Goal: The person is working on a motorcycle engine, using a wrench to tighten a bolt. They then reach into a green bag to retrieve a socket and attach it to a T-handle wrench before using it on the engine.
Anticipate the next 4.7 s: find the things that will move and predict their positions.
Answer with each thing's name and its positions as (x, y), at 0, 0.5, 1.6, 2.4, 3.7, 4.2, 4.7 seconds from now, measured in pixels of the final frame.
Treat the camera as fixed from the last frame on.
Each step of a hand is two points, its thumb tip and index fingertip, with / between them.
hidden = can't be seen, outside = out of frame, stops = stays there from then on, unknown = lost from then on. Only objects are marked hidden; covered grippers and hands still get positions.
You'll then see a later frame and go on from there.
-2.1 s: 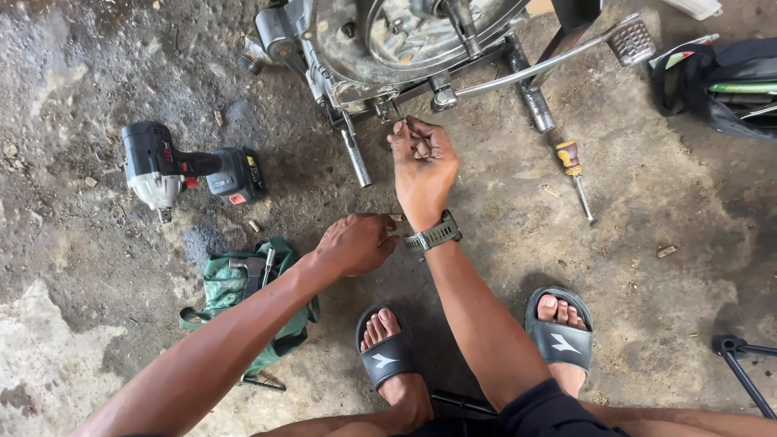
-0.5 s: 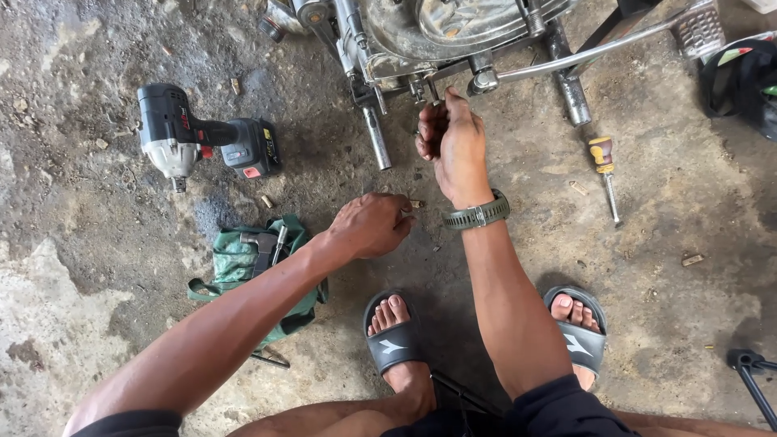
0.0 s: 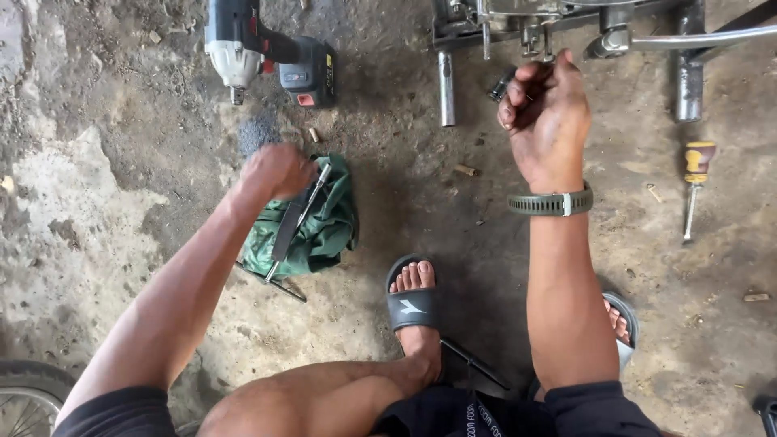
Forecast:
metal T-handle socket wrench: (297, 223) (296, 221) (514, 184) (545, 208) (554, 172) (555, 179) (554, 183)
small steel bolt: (546, 44) (542, 45) (542, 45) (551, 35) (549, 27) (550, 32) (550, 35)
left hand: (315, 160)/(302, 172) (328, 188)/(317, 190) (546, 122)/(523, 119) (568, 109)/(557, 109) (563, 79)/(555, 90) (562, 79)/(568, 87) (568, 78)/(558, 93)
right hand: (570, 55)/(524, 76) (555, 84)/(528, 91) (499, 235)/(532, 218) (544, 356)/(555, 295) (541, 218)/(549, 233) (539, 218)/(548, 225) (539, 231)/(543, 230)

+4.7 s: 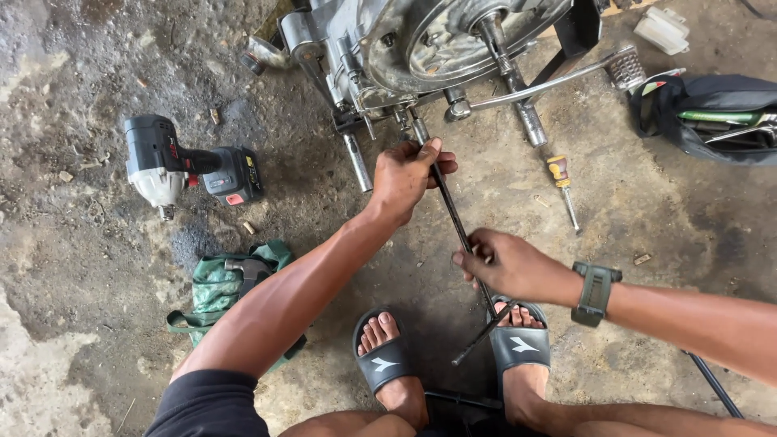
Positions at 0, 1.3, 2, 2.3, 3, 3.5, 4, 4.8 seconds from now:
left hand: (437, 138)/(437, 149) (447, 157)/(455, 161) (436, 136)/(434, 137) (441, 136)/(431, 141) (426, 133)/(432, 126) (432, 135)/(425, 138) (438, 130)/(422, 140) (442, 133)/(430, 139)
right hand: (459, 257)/(464, 255) (491, 305)/(493, 305) (490, 301)/(471, 289) (476, 308)/(483, 275) (485, 317)/(475, 324) (479, 294)/(469, 285) (476, 311)/(484, 306) (478, 311)/(480, 296)

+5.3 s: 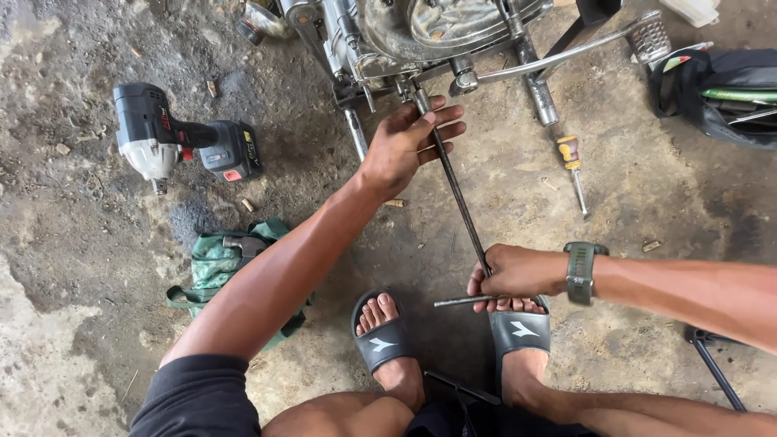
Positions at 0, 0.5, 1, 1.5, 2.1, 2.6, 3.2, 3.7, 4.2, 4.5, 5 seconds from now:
left hand: (434, 113)/(444, 101) (446, 106)/(428, 113) (440, 112)/(442, 115) (437, 111)/(438, 113) (440, 107)/(448, 109) (446, 107)/(436, 111) (435, 112)/(443, 109) (433, 102)/(441, 104) (437, 105)/(437, 110) (444, 101)/(427, 114) (444, 101)/(428, 111)
right hand: (482, 291)/(477, 304) (482, 302)/(495, 296) (474, 286)/(480, 292) (464, 274)/(476, 273) (464, 264)/(475, 269) (461, 256)/(467, 269) (466, 253)/(474, 247) (463, 252)/(474, 251) (461, 249)/(473, 249) stops

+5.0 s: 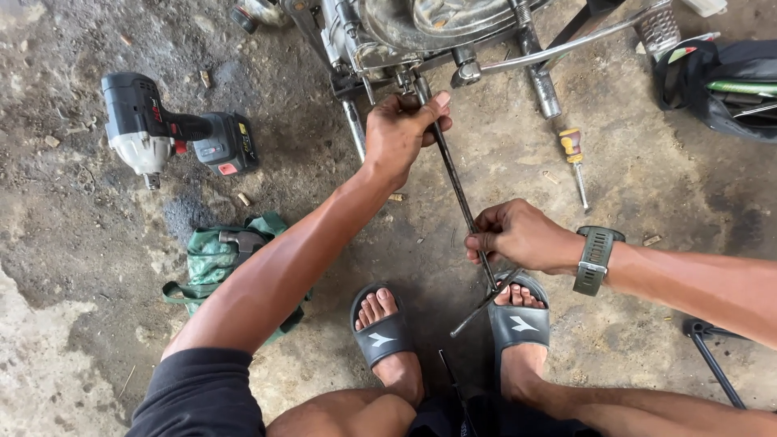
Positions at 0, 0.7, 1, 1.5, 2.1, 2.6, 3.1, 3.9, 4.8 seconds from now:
metal T-handle socket wrench: (458, 187) (456, 183) (460, 187) (459, 187) (457, 183) (455, 185) (456, 183) (458, 185) (459, 204)
left hand: (447, 93)/(430, 103) (446, 92)/(423, 103) (432, 97)/(443, 95) (436, 85)/(434, 95) (432, 96)/(443, 98) (431, 105)/(443, 101) (436, 90)/(440, 97) (430, 98)/(442, 97) (448, 109)/(436, 120)
right hand: (465, 242)/(472, 249) (465, 238)/(470, 243) (466, 241)/(483, 237) (468, 242)/(477, 242) (463, 236)/(474, 235) (458, 240)/(468, 230) (460, 224)/(464, 236) (463, 229)/(475, 227) (461, 250)/(464, 259)

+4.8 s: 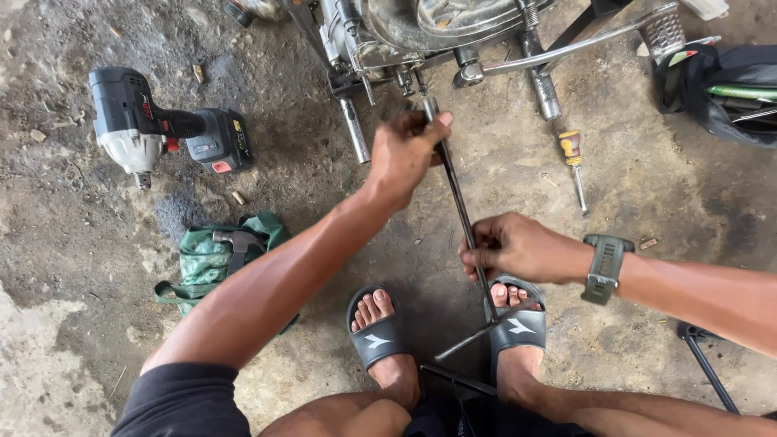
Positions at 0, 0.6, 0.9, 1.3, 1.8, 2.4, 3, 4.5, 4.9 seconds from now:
metal T-handle socket wrench: (460, 208) (467, 202) (467, 202) (459, 190) (444, 185) (456, 190) stops
left hand: (451, 111)/(437, 121) (440, 107)/(438, 112) (437, 104)/(443, 108) (430, 98)/(448, 98) (422, 105)/(438, 99) (471, 198)/(488, 216) (449, 152)/(463, 142) (441, 116)/(450, 108) (440, 117)/(449, 109)
right hand: (461, 255)/(464, 264) (472, 248)/(477, 256) (479, 248)/(480, 243) (475, 289)/(477, 271) (469, 314)/(459, 287) (500, 323)/(556, 294) (484, 297)/(484, 285) (521, 305)/(550, 284) (456, 291)/(481, 257)

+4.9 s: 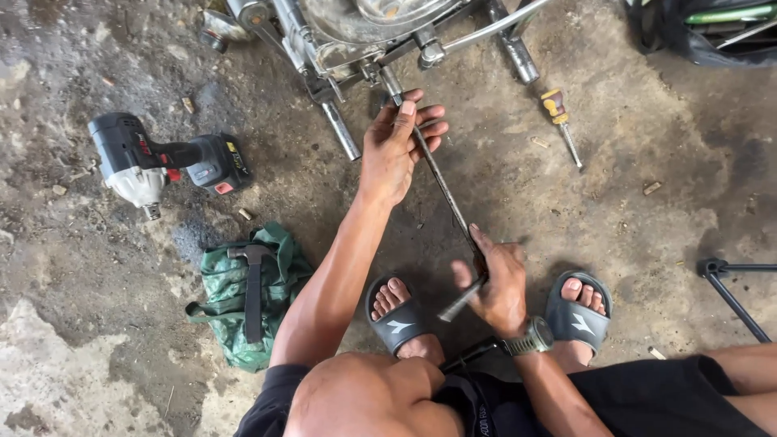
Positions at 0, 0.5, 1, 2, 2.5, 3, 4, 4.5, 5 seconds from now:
left hand: (408, 102)/(417, 93) (457, 175)/(474, 178) (464, 201)/(489, 196) (461, 203)/(485, 190) (464, 198)/(484, 184) (465, 200)/(481, 186) (445, 176)/(458, 169) (446, 161)/(446, 160) (444, 155)/(447, 150)
right hand: (456, 264)/(473, 228) (526, 279)/(581, 271) (471, 256)/(483, 229) (478, 247)/(472, 233) (488, 247)/(473, 231) (489, 251)/(465, 241) (508, 270)/(503, 251) (517, 274)/(536, 262) (490, 269)/(488, 257)

